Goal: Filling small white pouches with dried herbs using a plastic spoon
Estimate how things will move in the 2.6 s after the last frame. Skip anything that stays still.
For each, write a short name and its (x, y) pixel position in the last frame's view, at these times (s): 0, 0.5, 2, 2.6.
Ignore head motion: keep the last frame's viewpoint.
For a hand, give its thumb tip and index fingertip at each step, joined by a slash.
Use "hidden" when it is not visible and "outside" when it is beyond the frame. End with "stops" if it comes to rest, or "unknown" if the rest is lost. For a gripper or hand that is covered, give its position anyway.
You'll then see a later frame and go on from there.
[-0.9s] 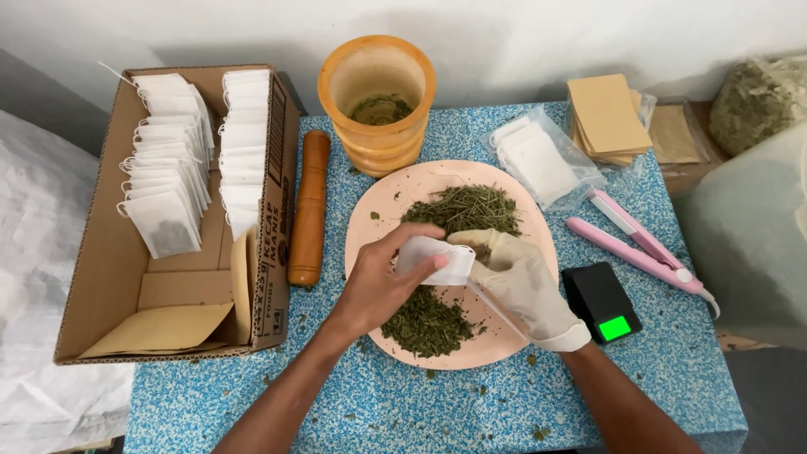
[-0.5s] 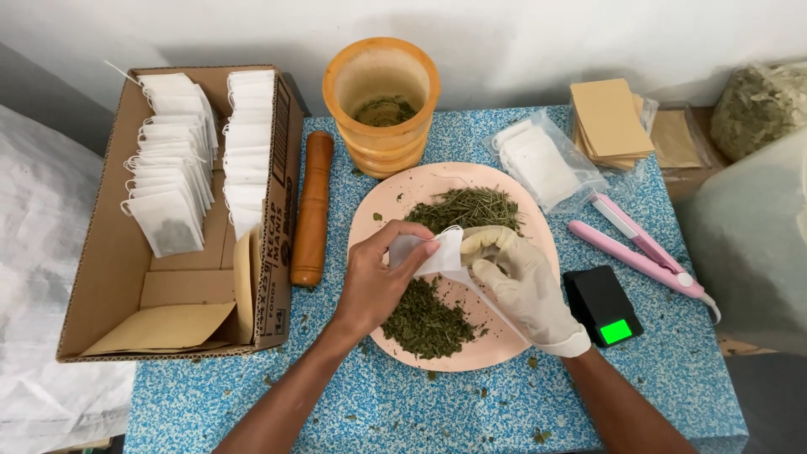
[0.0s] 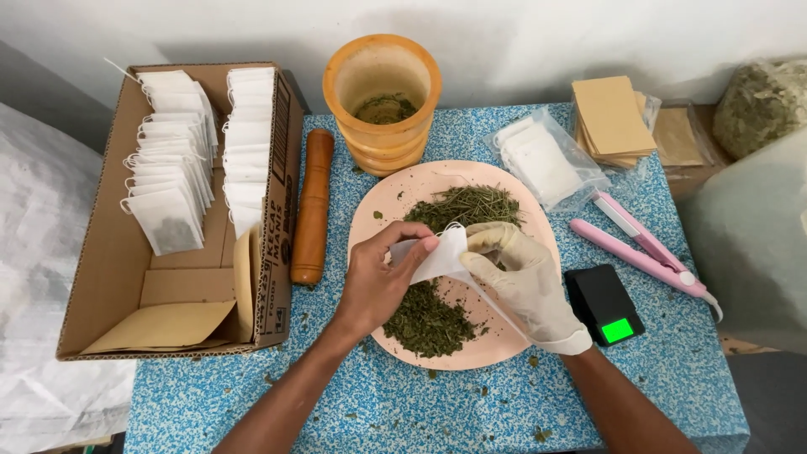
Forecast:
small white drawstring pouch: (438, 256) (434, 279) (437, 240) (448, 260)
left hand: (431, 241)/(435, 238) (432, 240)/(439, 245) (444, 260)/(449, 257) (445, 264)/(448, 254)
right hand: (461, 254)/(462, 241) (451, 263)/(453, 252) (442, 274)/(446, 254) (447, 277)/(438, 263)

